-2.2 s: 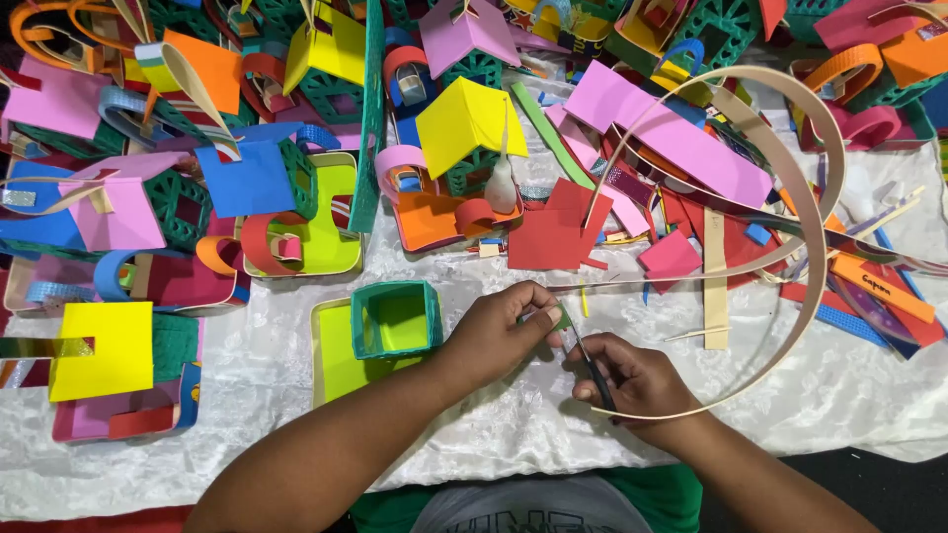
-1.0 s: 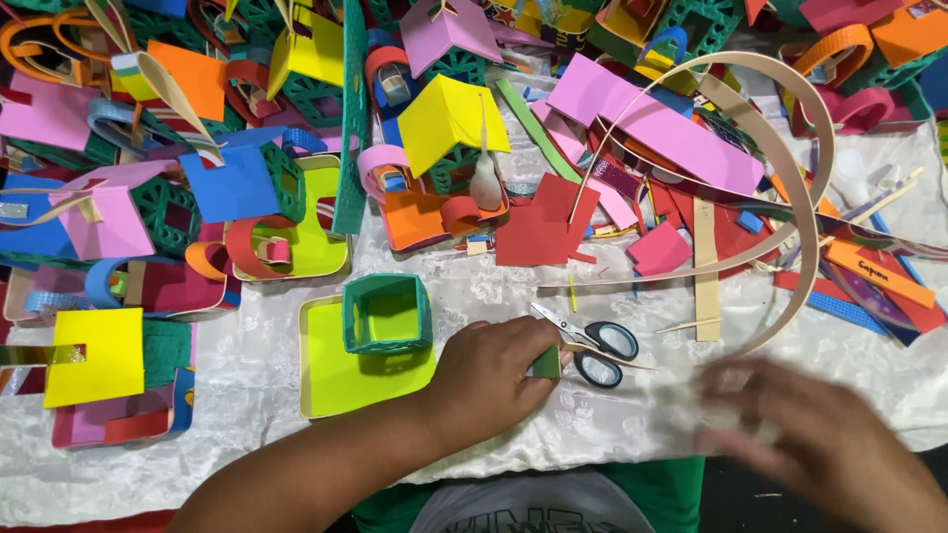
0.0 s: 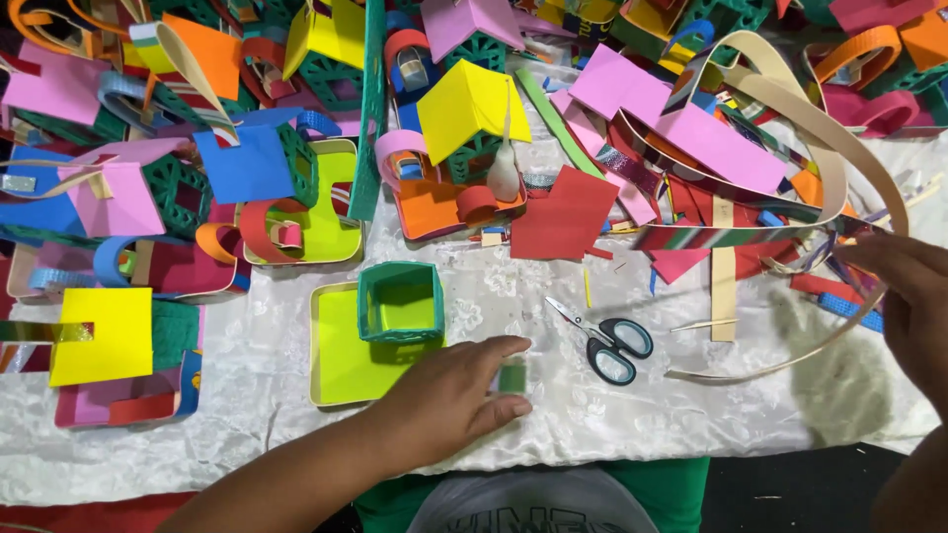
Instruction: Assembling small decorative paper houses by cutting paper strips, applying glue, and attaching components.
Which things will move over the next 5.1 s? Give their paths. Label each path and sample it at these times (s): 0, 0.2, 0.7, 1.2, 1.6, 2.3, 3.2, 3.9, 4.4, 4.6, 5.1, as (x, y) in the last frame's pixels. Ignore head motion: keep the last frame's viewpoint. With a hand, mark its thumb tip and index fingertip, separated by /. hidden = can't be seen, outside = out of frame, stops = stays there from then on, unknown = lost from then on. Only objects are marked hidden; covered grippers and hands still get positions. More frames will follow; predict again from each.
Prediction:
teal paper house on lime base: (396, 314) (396, 314) (396, 314) (419, 316) (431, 293) (440, 282) (443, 274) (446, 273) (447, 270) stops
short magenta and green striped strip: (510, 379) (540, 386) (502, 329) (509, 332) (515, 301) (484, 320) (487, 308) (487, 307) (482, 305) (476, 301) (464, 297)
left hand: (527, 407)/(523, 345) (514, 404)/(541, 344) (379, 387)/(369, 306) (394, 319)/(389, 274) (368, 269)/(383, 231) (440, 337)/(412, 335) (451, 333)/(452, 328) (453, 333)/(460, 330) (453, 330)/(462, 325) (453, 324)/(461, 319) (439, 322)/(446, 317)
right hand: (881, 262)/(844, 247) (690, 384)/(667, 348) (549, 337)/(513, 314) (538, 326)/(505, 303) (550, 296)/(520, 285) (496, 345)/(490, 316) (490, 326)/(482, 323) (493, 322)/(492, 316) (487, 333)/(494, 323) (481, 327)/(483, 325) (477, 326)/(477, 311)

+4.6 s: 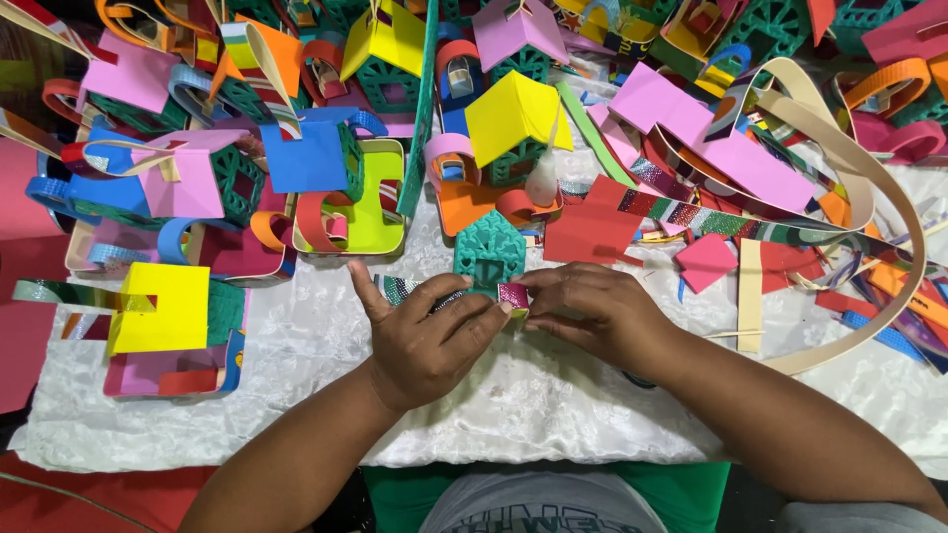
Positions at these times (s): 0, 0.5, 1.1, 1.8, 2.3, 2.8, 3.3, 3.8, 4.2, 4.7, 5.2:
short magenta and green striped strip: (514, 296) (504, 292) (481, 296) (513, 309) (514, 318) (510, 313) (520, 307) (518, 311) (515, 322) stops
left hand: (496, 315)/(505, 310) (485, 311)/(492, 307) (444, 299)/(446, 299) (497, 339)/(508, 328) (483, 336)/(503, 314) (467, 328)/(464, 294) (467, 329)/(464, 296) (446, 335)/(454, 292) (453, 331)/(471, 285) (451, 333)/(469, 314) (451, 338)/(463, 314)
right hand: (523, 319)/(526, 316) (517, 318)/(520, 304) (515, 329)/(514, 314) (521, 319)/(531, 310) (520, 327)/(523, 319) (521, 324)/(511, 312) (522, 320)/(513, 315) (526, 330)/(526, 319) (517, 328)/(518, 330) (518, 330)/(513, 330) (518, 343)/(519, 332)

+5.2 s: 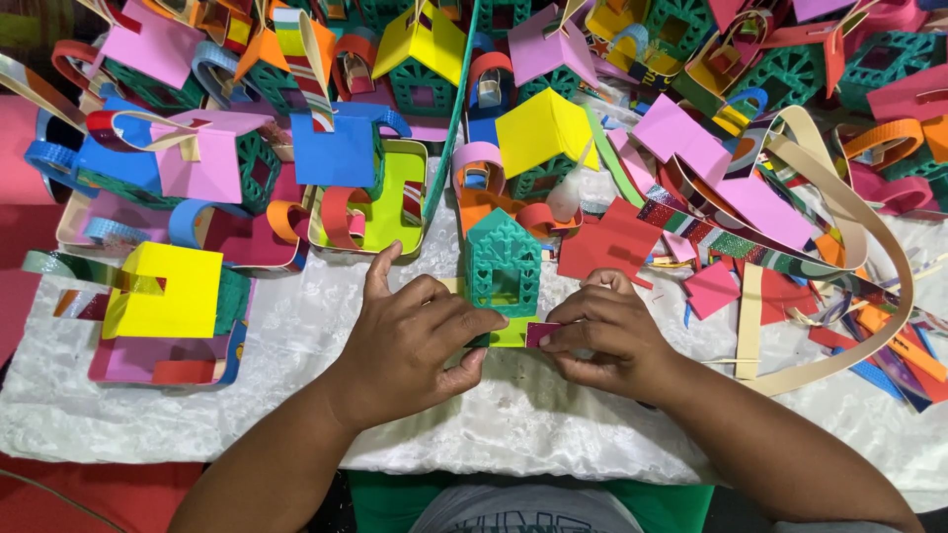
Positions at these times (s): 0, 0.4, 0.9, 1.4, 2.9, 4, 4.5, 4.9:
teal paper house on lime base: (502, 275) (502, 272) (487, 293) (488, 280) (506, 281) (497, 276) (491, 282) (481, 293)
short magenta and green striped strip: (542, 335) (539, 328) (533, 331) (522, 316) (502, 297) (529, 314) (539, 326) (530, 331)
left hand: (478, 346)/(494, 324) (508, 353)/(521, 330) (511, 350)/(511, 342) (507, 336)/(504, 329) (497, 309)/(501, 318) (511, 337)/(507, 334) (510, 350)/(525, 333) (451, 364)/(462, 323)
right hand: (541, 357)/(546, 346) (536, 351)/(543, 340) (535, 361)/(536, 343) (526, 353)/(528, 323) (526, 340)/(522, 320) (531, 340)/(527, 329) (524, 342)/(550, 346) (531, 347)/(547, 337)

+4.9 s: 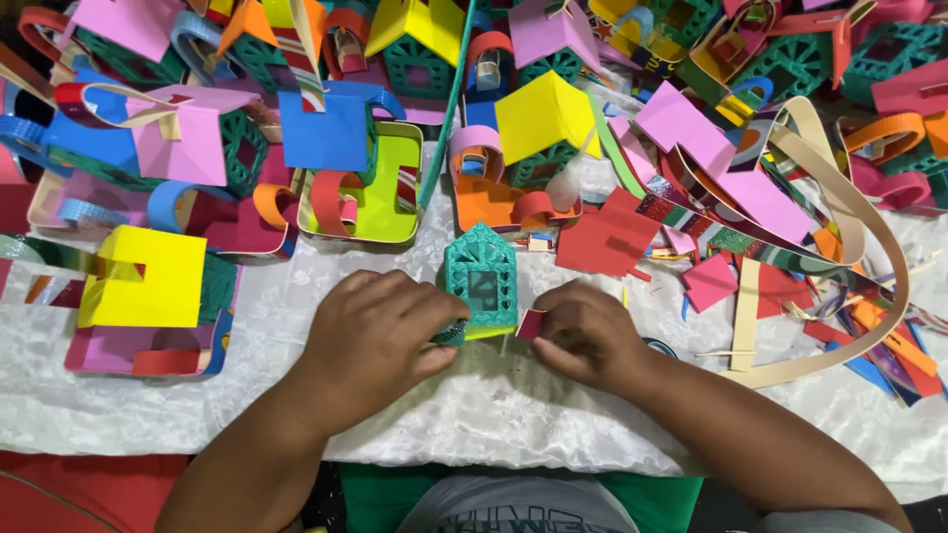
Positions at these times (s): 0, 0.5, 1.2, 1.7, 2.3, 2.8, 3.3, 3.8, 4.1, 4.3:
teal paper house on lime base: (480, 284) (481, 286) (481, 286) (483, 279) (480, 275) (487, 266) (486, 282) (494, 281) stops
short magenta and green striped strip: (530, 324) (518, 329) (519, 336) (522, 330) (570, 310) stops
left hand: (448, 356)/(460, 315) (482, 358)/(462, 315) (486, 352)/(464, 312) (500, 336)/(507, 335) (462, 328)/(483, 302) (454, 342)/(468, 285) (452, 320)/(466, 267) (472, 339)/(481, 285) (473, 339)/(482, 286) (473, 341)/(490, 293)
right hand: (531, 340)/(546, 331) (535, 353)/(545, 330) (536, 344)/(532, 333) (540, 343)/(537, 328) (571, 234)/(586, 192) (498, 357)/(489, 284) (491, 346)/(496, 327) (476, 359)/(479, 335) stops

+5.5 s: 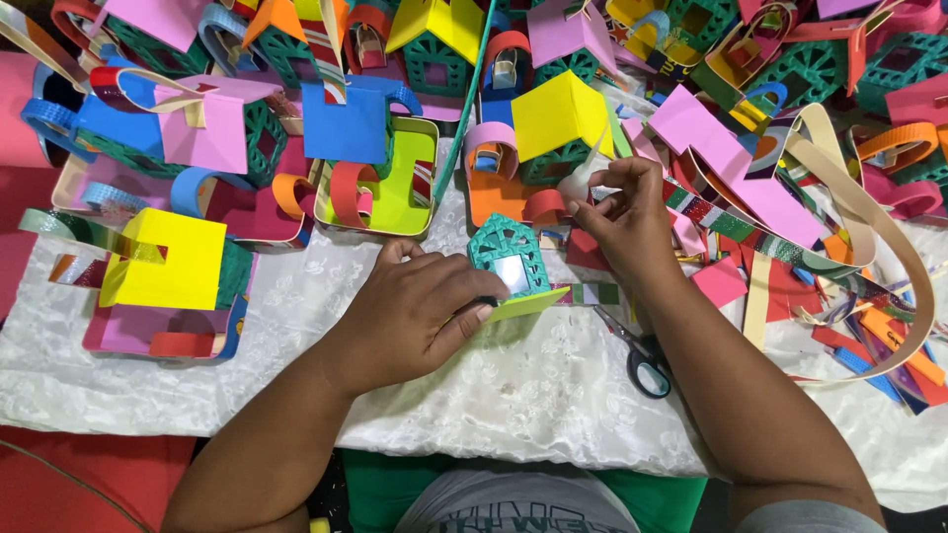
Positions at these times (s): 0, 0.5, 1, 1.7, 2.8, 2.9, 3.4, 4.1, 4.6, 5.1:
white glue bottle: (576, 185) (575, 186) (639, 236) (655, 255) (645, 263) (646, 265) (656, 270) (650, 264) (511, 395) (510, 394)
left hand: (486, 312)/(500, 292) (485, 307)/(486, 297) (484, 309)/(482, 298) (483, 311)/(478, 297) (483, 313)/(477, 299) (485, 312)/(479, 298) (484, 314)/(479, 299) (482, 311)/(490, 290) (482, 313)/(503, 286) (487, 319)/(511, 282)
right hand: (573, 204)/(610, 173) (573, 211)/(579, 189) (645, 254)/(633, 228) (657, 266)/(654, 248) (637, 276)/(639, 259) (638, 278)/(639, 259) (646, 284)/(644, 264) (661, 283)/(660, 254) (519, 408)/(487, 398) (576, 348)/(570, 328)

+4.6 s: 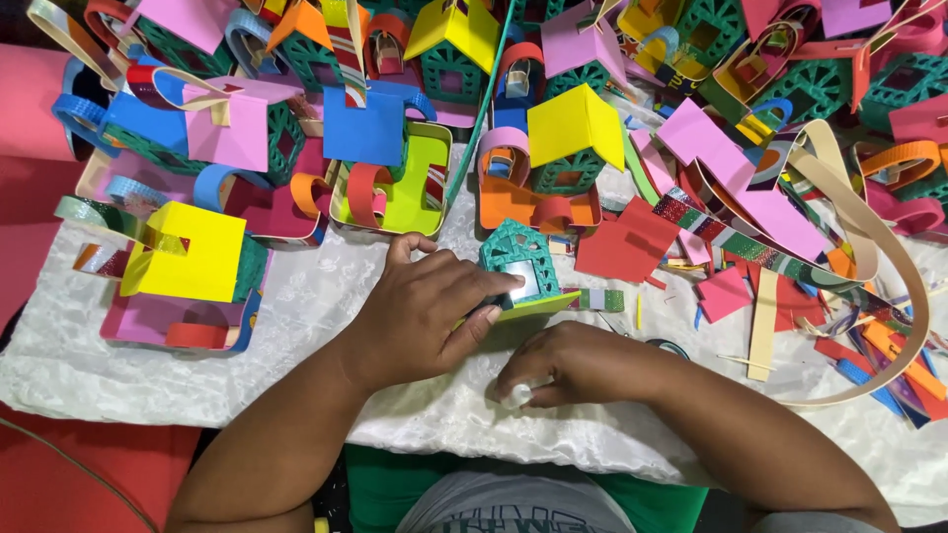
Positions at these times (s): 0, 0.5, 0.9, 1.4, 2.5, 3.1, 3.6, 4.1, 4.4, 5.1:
short magenta and green striped strip: (598, 299) (598, 299) (527, 298) (522, 303) (518, 302) (513, 303) hidden hidden hidden hidden
left hand: (494, 312)/(515, 286) (498, 317)/(523, 283) (501, 319)/(520, 287) (502, 320)/(520, 288) (502, 321)/(522, 290) (499, 318)/(520, 285) (486, 325)/(518, 312) (485, 326)/(518, 312) (484, 326)/(517, 307) (486, 326)/(523, 301)
right hand: (525, 408)/(495, 398) (585, 348)/(579, 328) (541, 322)/(534, 305) (542, 325)/(530, 309) (539, 327)/(523, 314) (538, 324)/(520, 310) (540, 309)/(522, 300) (537, 313)/(533, 300) (538, 312)/(538, 296) (537, 316)/(543, 301)

